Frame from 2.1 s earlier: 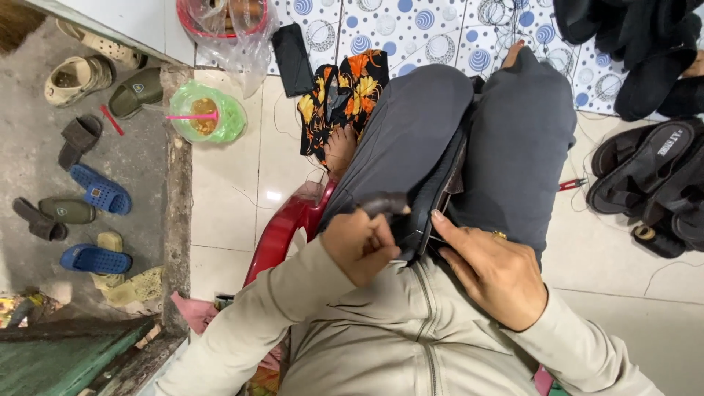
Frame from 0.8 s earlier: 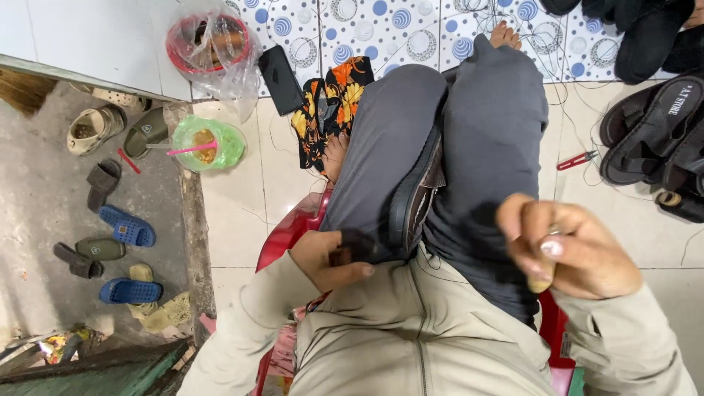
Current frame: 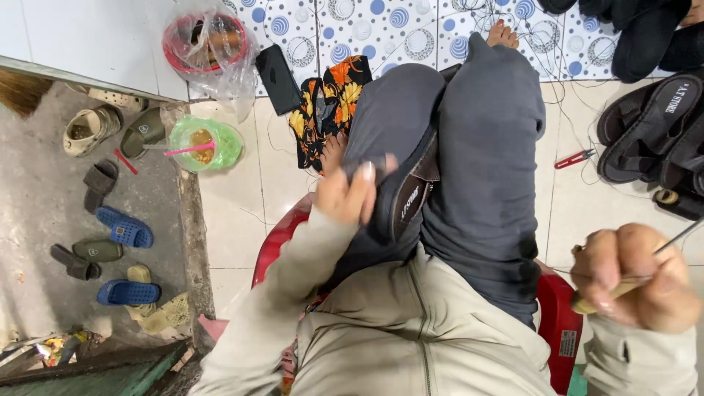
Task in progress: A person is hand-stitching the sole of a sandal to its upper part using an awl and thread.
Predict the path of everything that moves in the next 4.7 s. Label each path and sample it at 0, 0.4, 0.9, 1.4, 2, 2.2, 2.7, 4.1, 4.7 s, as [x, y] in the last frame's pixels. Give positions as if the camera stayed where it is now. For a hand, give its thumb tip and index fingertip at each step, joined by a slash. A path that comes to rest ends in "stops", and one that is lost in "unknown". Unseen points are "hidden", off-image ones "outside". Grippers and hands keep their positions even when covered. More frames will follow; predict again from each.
dark brown sandal: [415, 176] [415, 176] [420, 182] [411, 173] [401, 178] [395, 178] [388, 178] [409, 173] [415, 172]
wooden-handled stitching awl: [632, 275] [535, 269] [448, 237] [439, 233] [440, 233] [434, 233] [422, 236] [426, 232] [508, 277]
thin stitching thread: [550, 267] [406, 215] [418, 220] [404, 224] [384, 228] [378, 239] [373, 236] [392, 219] [442, 253]
left hand: [361, 165]/[389, 160] [292, 85]/[313, 68] [389, 243]/[363, 200] [421, 247]/[386, 217] [377, 239]/[364, 214] [363, 315]/[378, 298] [334, 271]/[338, 261] [386, 236]/[395, 203] [394, 224]/[360, 238]
right hand: [657, 281]/[642, 282] [501, 275]/[510, 278] [450, 248]/[424, 218] [447, 242]/[419, 214] [434, 247]/[428, 207] [432, 239]/[424, 210] [421, 242]/[408, 210] [422, 243]/[416, 208] [506, 289]/[496, 286]

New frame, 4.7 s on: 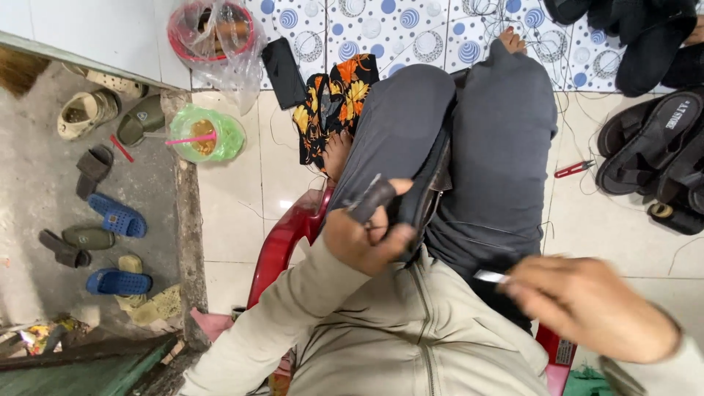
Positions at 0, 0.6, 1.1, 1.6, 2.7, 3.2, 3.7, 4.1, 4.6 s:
wooden-handled stitching awl: [515, 285] [460, 256] [443, 257] [669, 277] hidden [446, 261] [425, 250] stops
thin stitching thread: [451, 259] [436, 252] [425, 248] [437, 281] hidden hidden hidden hidden [393, 239]
left hand: [406, 228]/[371, 240] [420, 255]/[424, 205] [415, 257]/[416, 217] [391, 283]/[368, 231] [301, 156]/[268, 140] [431, 269]/[408, 195] [419, 261]/[406, 202] [377, 274]/[367, 270] [385, 246]/[386, 230]
right hand: [513, 297]/[501, 293] [438, 263]/[437, 237] [442, 259]/[428, 254] [644, 283]/[648, 274] [519, 251]/[507, 218] [453, 265]/[429, 238] [433, 262]/[422, 247] [429, 262]/[413, 229] [418, 257]/[407, 230]

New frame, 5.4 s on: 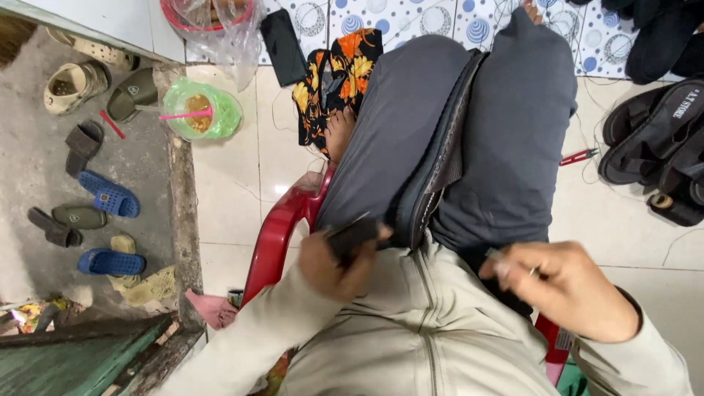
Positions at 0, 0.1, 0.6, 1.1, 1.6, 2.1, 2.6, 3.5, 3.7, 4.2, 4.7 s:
wooden-handled stitching awl: [508, 264] [521, 237] [451, 241] [624, 294] [623, 227] [451, 229] [433, 218] [439, 227] [437, 226] [564, 267] [523, 230]
thin stitching thread: [446, 230] [453, 232] [426, 235] [488, 251] hidden hidden hidden hidden [404, 212] [471, 234] [453, 221]
left hand: [366, 242]/[377, 230] [358, 248]/[363, 221] [414, 253]/[393, 207] [370, 88]/[394, 82] [311, 88]/[305, 95] [439, 255]/[414, 174] [423, 241]/[409, 183] [379, 269]/[380, 268] [394, 222]/[402, 207] [427, 235]/[404, 174] [348, 240]/[340, 209]
right hand: [497, 270]/[485, 275] [494, 240]/[481, 241] [435, 248]/[433, 239] [638, 302]/[631, 303] [604, 230]/[619, 207] [460, 241]/[437, 210] [439, 238]/[428, 220] [439, 235]/[429, 202] [435, 235]/[429, 202] [553, 271]/[536, 243] [494, 227]/[494, 229]

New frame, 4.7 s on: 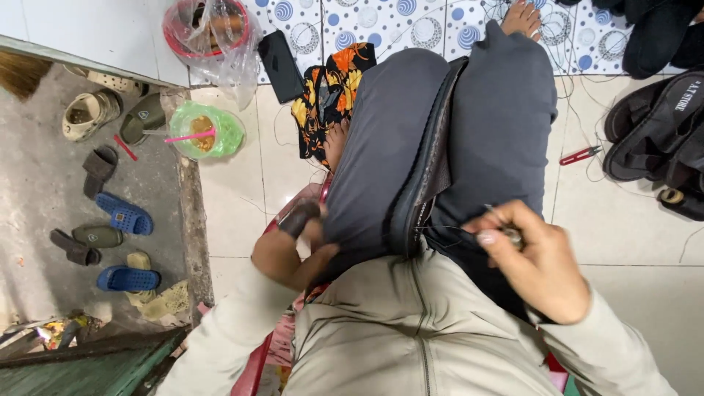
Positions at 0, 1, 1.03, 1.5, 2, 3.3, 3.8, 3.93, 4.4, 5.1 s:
dark brown sandal: [426, 160] [438, 159] [439, 156] [429, 160] [435, 158] [440, 148] [438, 151] stops
wooden-handled stitching awl: [509, 234] [592, 223] [552, 237] [510, 266] [487, 263] [436, 236] [433, 248] stops
thin stitching thread: [440, 228] [469, 242] [468, 242] [443, 255] [433, 241] hidden hidden hidden hidden hidden
left hand: [340, 251]/[331, 221] [413, 261]/[374, 271] [414, 260]/[374, 272] [357, 260]/[374, 261] [320, 48]/[338, 72] [418, 247]/[395, 203] [421, 263]/[394, 211] [421, 263]/[389, 208] [420, 261]/[392, 223] [368, 298]/[381, 269]
right hand: [480, 233]/[482, 234] [593, 237]/[597, 197] [544, 248]/[542, 209] [482, 263]/[488, 268] [475, 249]/[490, 273] [450, 250]/[425, 218] [450, 257]/[424, 228] [450, 258]/[422, 229] [449, 258]/[421, 227] [434, 258]/[437, 245]

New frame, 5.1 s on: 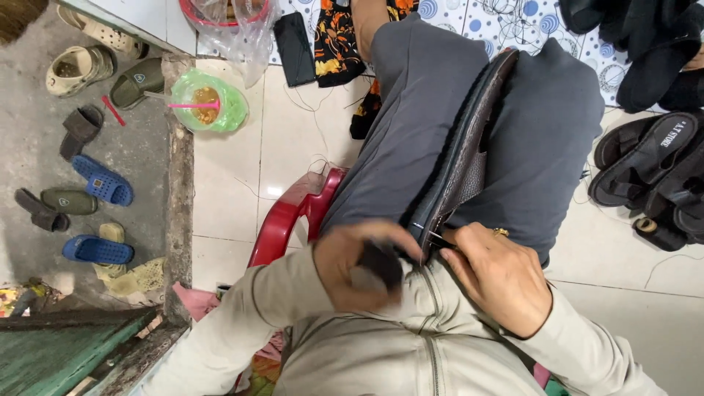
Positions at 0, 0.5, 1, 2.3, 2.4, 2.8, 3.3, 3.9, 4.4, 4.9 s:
wooden-handled stitching awl: [445, 241] [448, 243] [515, 265] [519, 258] [561, 246] [468, 238] [455, 231] [449, 230] [457, 233] [447, 229]
thin stitching thread: hidden hidden hidden [455, 234] [474, 222] [435, 232] hidden hidden [393, 198] [411, 212]
left hand: [385, 283]/[402, 255] [428, 262]/[413, 198] [417, 273]/[416, 243] [357, 41]/[375, 45] [353, 44]/[373, 57] [418, 256]/[410, 175] [437, 268]/[431, 185] [429, 260]/[427, 201] [401, 239]/[398, 197] [403, 224]/[411, 204]
right hand: [447, 253]/[450, 240] [455, 255]/[443, 213] [512, 272]/[498, 278] [493, 259]/[494, 263] [533, 248]/[538, 241] [474, 246]/[455, 213] [461, 247]/[445, 210] [463, 245]/[445, 214] [444, 244]/[452, 207] [444, 236]/[445, 202]

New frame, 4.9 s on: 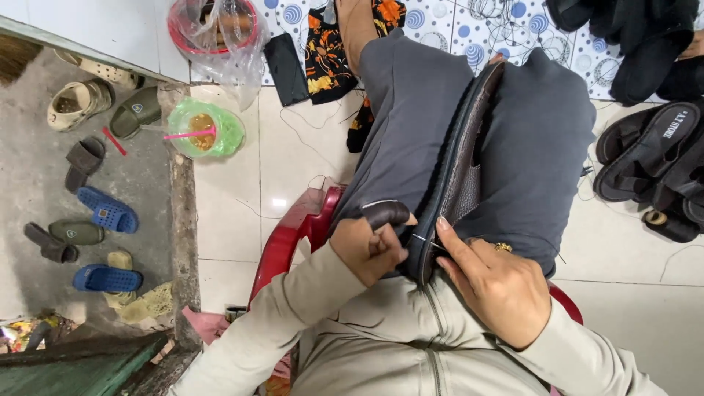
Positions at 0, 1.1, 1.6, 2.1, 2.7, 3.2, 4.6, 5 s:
wooden-handled stitching awl: [447, 251] [481, 255] [472, 258] [522, 268] [591, 272] [505, 289] [446, 241] [452, 249]
thin stitching thread: [409, 235] [449, 252] [446, 255] [467, 259] [502, 260] [442, 258] hidden hidden
left hand: [402, 247]/[408, 225] [431, 289]/[415, 224] [432, 288]/[417, 224] [385, 320]/[394, 306] [370, 285]/[396, 289] [337, 69]/[363, 74] [438, 275]/[428, 210] [385, 253]/[381, 237]
right hand: [443, 258]/[442, 224] [462, 255]/[451, 245] [455, 266]/[447, 251] [499, 276]/[500, 272] [599, 270]/[588, 281] [483, 282]/[479, 287] [457, 263]/[451, 238] [450, 260]/[453, 247]

